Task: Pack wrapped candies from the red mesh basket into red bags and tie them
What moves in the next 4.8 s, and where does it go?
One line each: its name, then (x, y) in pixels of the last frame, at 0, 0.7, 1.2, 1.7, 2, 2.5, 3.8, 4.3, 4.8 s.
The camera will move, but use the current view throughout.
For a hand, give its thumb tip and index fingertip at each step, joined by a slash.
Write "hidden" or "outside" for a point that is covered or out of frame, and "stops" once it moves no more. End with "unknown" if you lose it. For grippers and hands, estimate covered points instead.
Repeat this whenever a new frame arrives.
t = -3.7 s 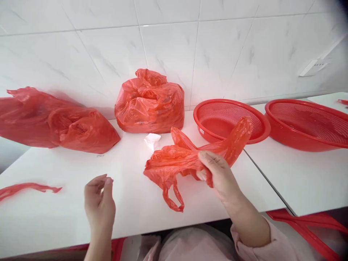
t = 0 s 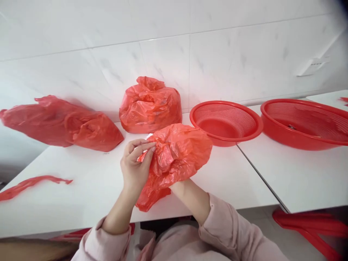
red plastic bag: (178, 151) (140, 135) (118, 132) (124, 112) (85, 102) (45, 172) stops
red plastic bag with candies: hidden hidden (142, 188) (154, 171) (159, 165) (160, 167) (167, 163) stops
red mesh basket: (226, 123) (226, 123) (226, 123) (226, 123) (226, 123) (226, 123) (226, 123) (235, 117) (283, 115)
red mesh basket: (306, 124) (306, 124) (306, 124) (306, 124) (306, 124) (306, 124) hidden outside (250, 121)
left hand: (152, 149)/(156, 145) (108, 121)/(110, 123) (87, 116)/(89, 119) (98, 103)/(102, 104) (61, 112)/(67, 107) unknown

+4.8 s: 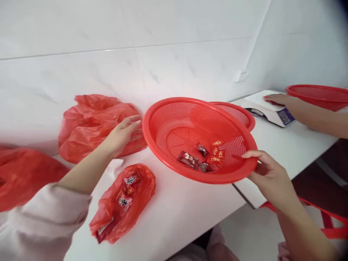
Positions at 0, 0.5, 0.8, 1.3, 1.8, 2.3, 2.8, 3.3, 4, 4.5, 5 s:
red plastic bag with candies: (124, 203) (124, 201) (126, 201) (98, 202) (54, 212) (38, 228) (71, 202) (93, 198) (140, 201) (145, 201) (152, 205)
red mesh basket: (199, 140) (176, 136) (171, 137) stops
left hand: (135, 125)/(137, 121) (96, 229)/(97, 220) (105, 223)/(105, 218) (38, 205)/(58, 202) outside (74, 171)/(92, 162) (89, 146)/(86, 164) (99, 174)/(101, 175) (101, 208)/(112, 210) (122, 185)/(128, 191) (143, 189)/(143, 196)
right hand: (239, 166)/(242, 157) (191, 156)/(198, 144) (163, 182)/(165, 170) (150, 152)/(153, 149) (133, 128)/(131, 125) (14, 162)/(15, 164) (90, 150)/(89, 151) (98, 154)/(97, 157) (167, 170)/(169, 178) (155, 177)/(160, 179) (154, 187)/(156, 189)

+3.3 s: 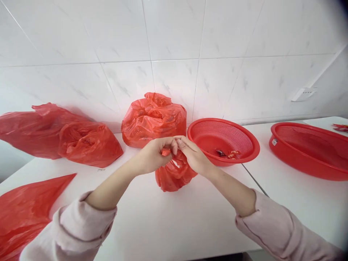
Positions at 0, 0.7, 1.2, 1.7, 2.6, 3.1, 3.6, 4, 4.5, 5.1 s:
red plastic bag with candies: (175, 171) (186, 192) (187, 194) (189, 202) (190, 195) (194, 202) (187, 191) (193, 196) (194, 200) (189, 203)
left hand: (172, 155)/(175, 156) (156, 184)/(161, 190) (169, 171)/(172, 179) (181, 182)/(180, 189) (155, 194)/(148, 212) (196, 181)/(196, 180) (167, 159)/(176, 164) (186, 169)/(195, 172) (186, 174)/(191, 183) (182, 173)/(189, 177)
right hand: (178, 139)/(170, 141) (213, 171)/(212, 180) (198, 174)/(200, 178) (191, 184)/(193, 186) (211, 174)/(218, 181) (184, 167)/(185, 166) (204, 189)/(202, 196) (198, 164)/(195, 165) (199, 167)/(194, 165) (199, 168)/(193, 173)

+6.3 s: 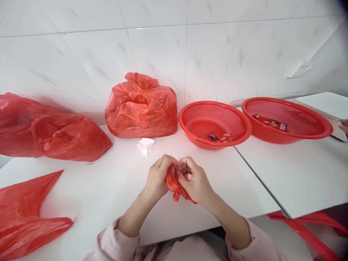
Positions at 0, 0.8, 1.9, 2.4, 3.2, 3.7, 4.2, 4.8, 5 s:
red plastic bag with candies: (178, 184) (168, 196) (163, 189) (163, 196) (144, 189) hidden hidden hidden hidden
red plastic bag: hidden hidden hidden hidden hidden hidden hidden (37, 136) (14, 109)
left hand: (172, 171)/(175, 168) (153, 167)/(152, 169) (105, 175)/(103, 159) (141, 185)/(145, 195) (103, 172)/(106, 194) unknown
right hand: (179, 172)/(178, 168) (183, 185)/(180, 189) (173, 170)/(176, 169) (166, 179)/(160, 168) (160, 173)/(158, 174) (158, 176)/(160, 180) (159, 176)/(161, 180) (160, 173)/(162, 178) (160, 173)/(162, 178)

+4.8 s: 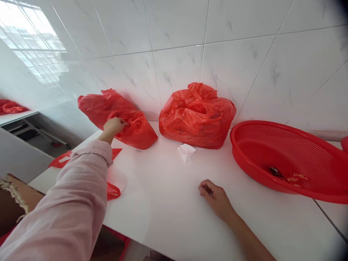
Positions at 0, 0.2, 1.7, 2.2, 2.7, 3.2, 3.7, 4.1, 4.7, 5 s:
red plastic bag: (121, 120) (118, 100) (241, 211) (254, 205) (217, 198) (230, 221) (230, 208) (248, 215) (254, 217) (253, 217)
dark wrapped candy: hidden hidden hidden hidden hidden hidden hidden (299, 173) (277, 153) (241, 196)
left hand: (126, 115)/(127, 117) (111, 94)/(110, 95) (200, 193)/(203, 193) (223, 197)/(218, 196) (208, 194)/(205, 195) (212, 184)/(207, 188) (189, 200)/(204, 190) (203, 196)/(217, 179) (212, 192)/(222, 178) (211, 191)/(220, 175)
right hand: (201, 187)/(201, 193) (200, 187)/(201, 193) (301, 213)/(301, 202) (251, 221)/(241, 219) (235, 196)/(235, 194) (230, 214)/(222, 215) (243, 229)/(239, 189) (285, 214)/(260, 187) (267, 164)/(256, 155) (260, 172)/(251, 160)

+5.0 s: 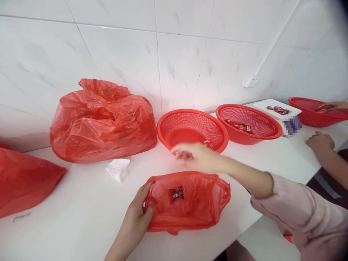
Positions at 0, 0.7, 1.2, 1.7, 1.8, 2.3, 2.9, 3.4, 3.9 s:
red plastic bag: (188, 202) (185, 199) (185, 200) (184, 200) (184, 200) (184, 199) (185, 200) (181, 202) (181, 197)
red-orange wrapped candy: hidden (199, 141) (182, 196) stops
small bunch of wrapped candies: hidden hidden hidden (199, 146) (201, 141) (185, 147) (186, 140) (179, 196) (179, 196)
right hand: (179, 162)/(172, 153) (194, 143)/(195, 142) (189, 150)/(188, 144) (200, 151)/(199, 149) (200, 147)/(199, 146) (185, 154)/(182, 147) (186, 149)/(182, 143) (184, 183)/(178, 172) (196, 159)/(193, 156)

